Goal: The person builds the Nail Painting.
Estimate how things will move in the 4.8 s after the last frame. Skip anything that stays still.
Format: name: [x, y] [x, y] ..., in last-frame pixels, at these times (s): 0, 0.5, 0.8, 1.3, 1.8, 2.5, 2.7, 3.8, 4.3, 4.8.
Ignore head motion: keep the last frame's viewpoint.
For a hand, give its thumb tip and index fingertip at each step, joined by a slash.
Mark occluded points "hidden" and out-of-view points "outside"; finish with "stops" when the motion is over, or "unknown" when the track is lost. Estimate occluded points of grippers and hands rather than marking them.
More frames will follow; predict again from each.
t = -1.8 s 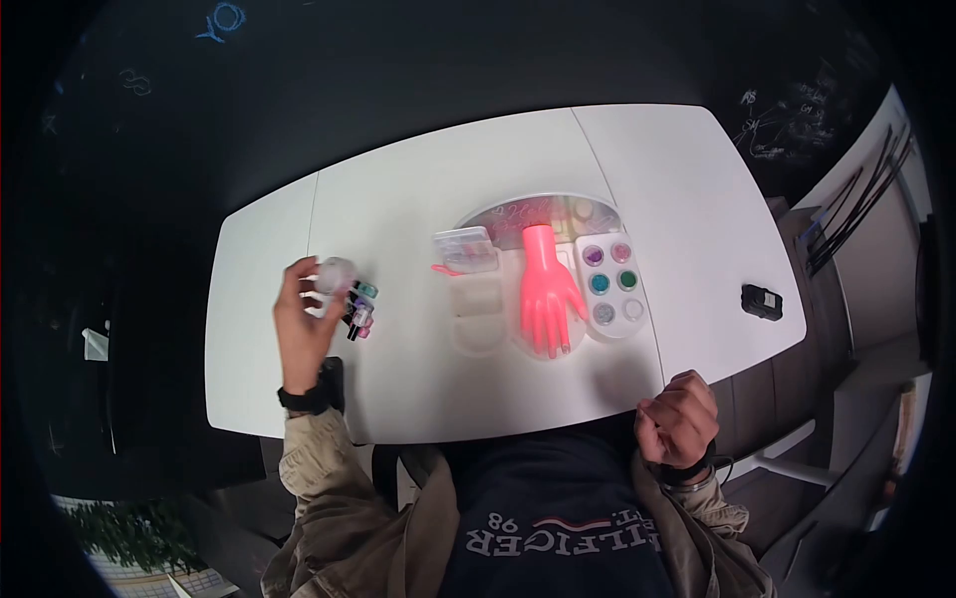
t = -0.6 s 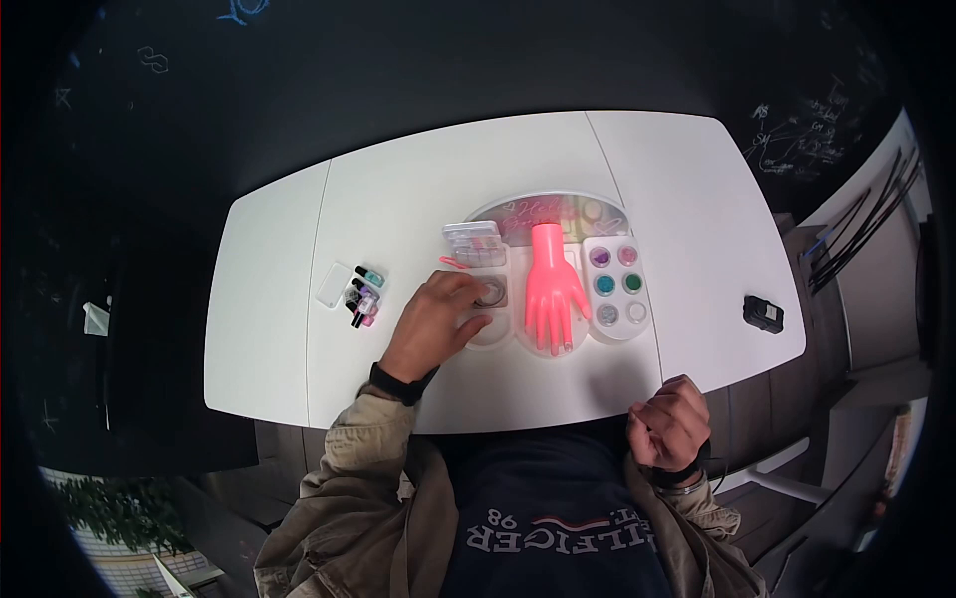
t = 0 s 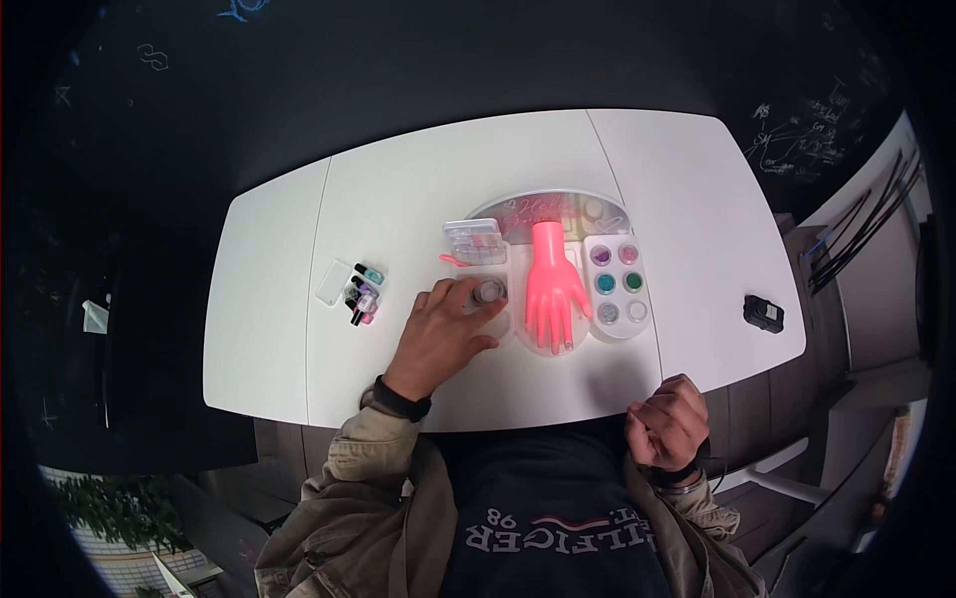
clear rectangular plastic lid: [335, 281] [335, 281] [335, 281] [333, 277] [334, 279] [336, 276] [334, 277] hidden [329, 284] [311, 272]
left hand: [490, 345]/[501, 303] [479, 331]/[481, 291] [333, 282]/[327, 265] [346, 306]/[345, 287] [326, 289]/[325, 282] [335, 296]/[336, 279] [333, 278]/[331, 269] [354, 272]/[339, 255] [334, 296]/[313, 278] [330, 285]/[292, 243]
right hand: [635, 402]/[636, 408] [634, 407]/[637, 408] [664, 387]/[667, 388] [640, 374]/[644, 377] [635, 374]/[640, 377] [636, 376]/[640, 377] [634, 374]/[639, 375] [641, 375]/[646, 376] [638, 374]/[640, 375] [635, 374]/[638, 375]

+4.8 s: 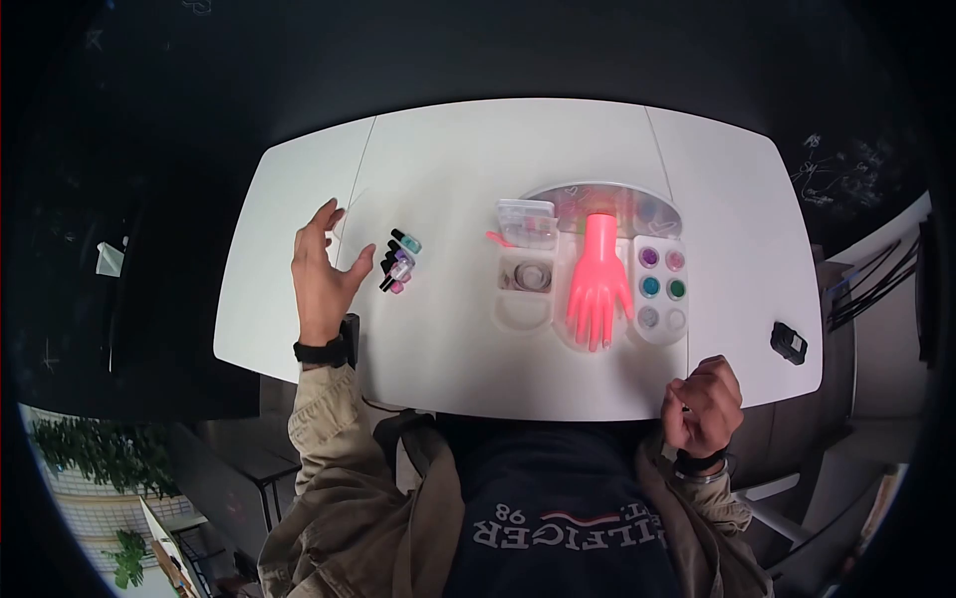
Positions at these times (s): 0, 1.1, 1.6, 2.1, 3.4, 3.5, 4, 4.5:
clear rectangular plastic lid: [350, 233] [621, 364] [525, 279] [530, 272] stops
left hand: [368, 249]/[333, 200] [575, 374]/[603, 345] [501, 306]/[512, 252] [505, 296]/[519, 258] [501, 286]/[499, 258] [454, 268]/[453, 241] [404, 293]/[384, 259] [393, 292]/[378, 264]
right hand: [672, 384]/[677, 386] [612, 380]/[631, 341] [608, 382]/[621, 348] [610, 381]/[621, 350] [619, 380]/[628, 353] stops

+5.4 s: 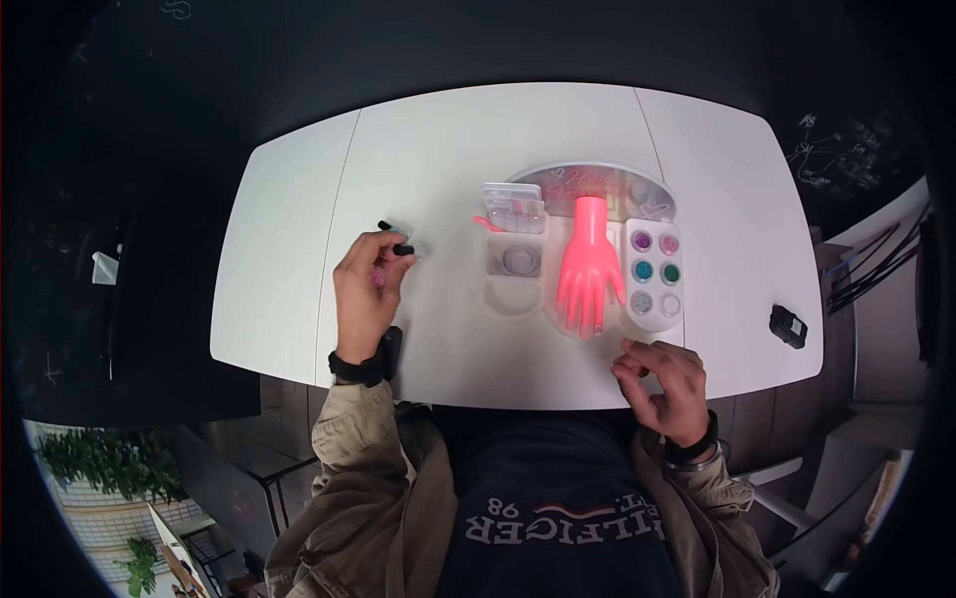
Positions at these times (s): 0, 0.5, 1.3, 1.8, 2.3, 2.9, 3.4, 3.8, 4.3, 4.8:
clear nail polish bottle: [412, 250] [456, 267] stops
teal nail polish bottle: [391, 229] [391, 229] [393, 233] [406, 218] [496, 260] [530, 288] stops
purple nail polish bottle: [390, 245] [390, 245] [390, 245] [390, 245] [390, 245] [390, 245] [388, 244] [386, 243] [396, 222] [511, 286]
left hand: [407, 257]/[400, 239] [454, 275]/[449, 256] [405, 238]/[389, 223] [405, 223]/[398, 208] [504, 267]/[495, 249] [542, 299]/[531, 278] [402, 231]/[391, 234] [390, 235]/[373, 237] [399, 226]/[390, 210] [508, 297]/[503, 276]

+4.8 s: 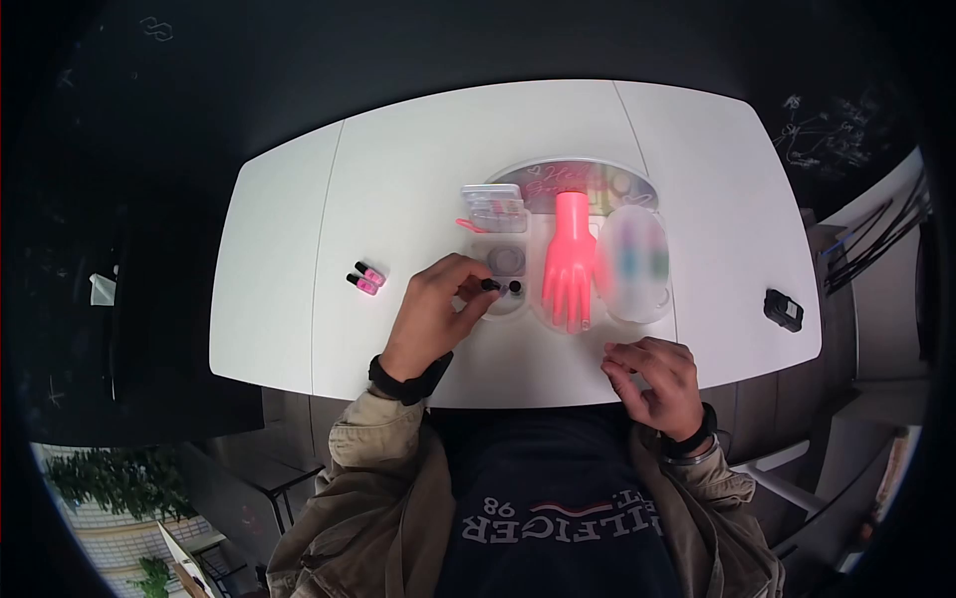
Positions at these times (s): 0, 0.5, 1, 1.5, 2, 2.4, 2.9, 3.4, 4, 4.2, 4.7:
light pink nail polish bottle: [370, 274] [370, 274] [370, 274] [376, 278] [375, 277] [377, 271] [443, 282] [484, 289] stops
left hand: [493, 297]/[486, 277] [504, 300]/[493, 279] [362, 256]/[353, 261] [369, 257]/[351, 260] [366, 253]/[355, 257] [363, 250]/[359, 257] [437, 274]/[429, 264] [487, 295]/[478, 279] [367, 259]/[358, 258] [365, 275]/[348, 275] [383, 282]/[382, 259]

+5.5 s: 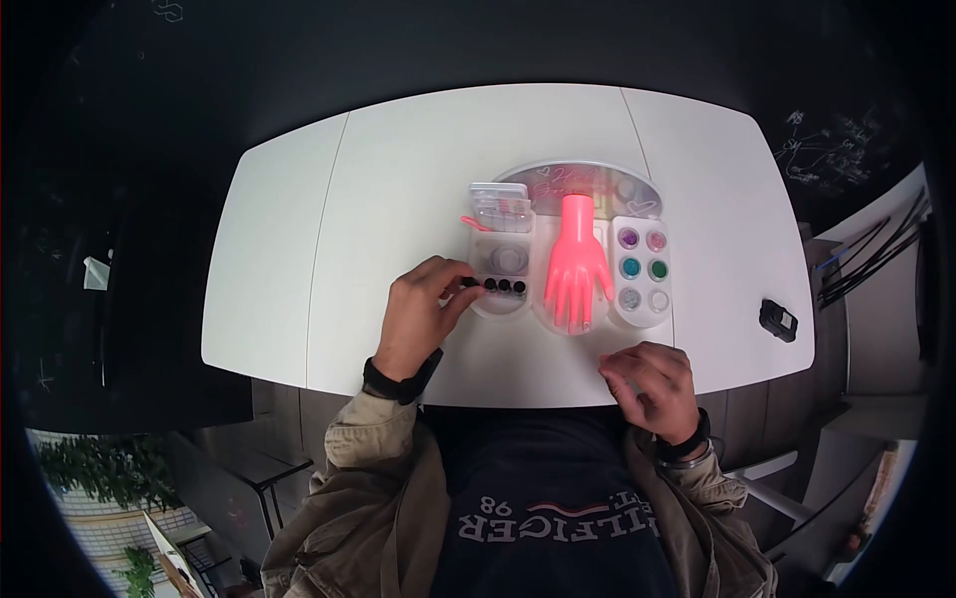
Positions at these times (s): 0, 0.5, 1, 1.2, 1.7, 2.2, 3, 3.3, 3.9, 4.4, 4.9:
clear nail polish bottle: hidden hidden [445, 266] [428, 254] [500, 311] [501, 305] stops
left hand: [480, 292]/[468, 273] [466, 288]/[453, 265] [448, 272]/[443, 256] [425, 257]/[419, 243] [501, 321]/[499, 303] [502, 315]/[496, 307] [433, 302]/[420, 303] [477, 355]/[469, 356] [529, 397]/[495, 403] stops

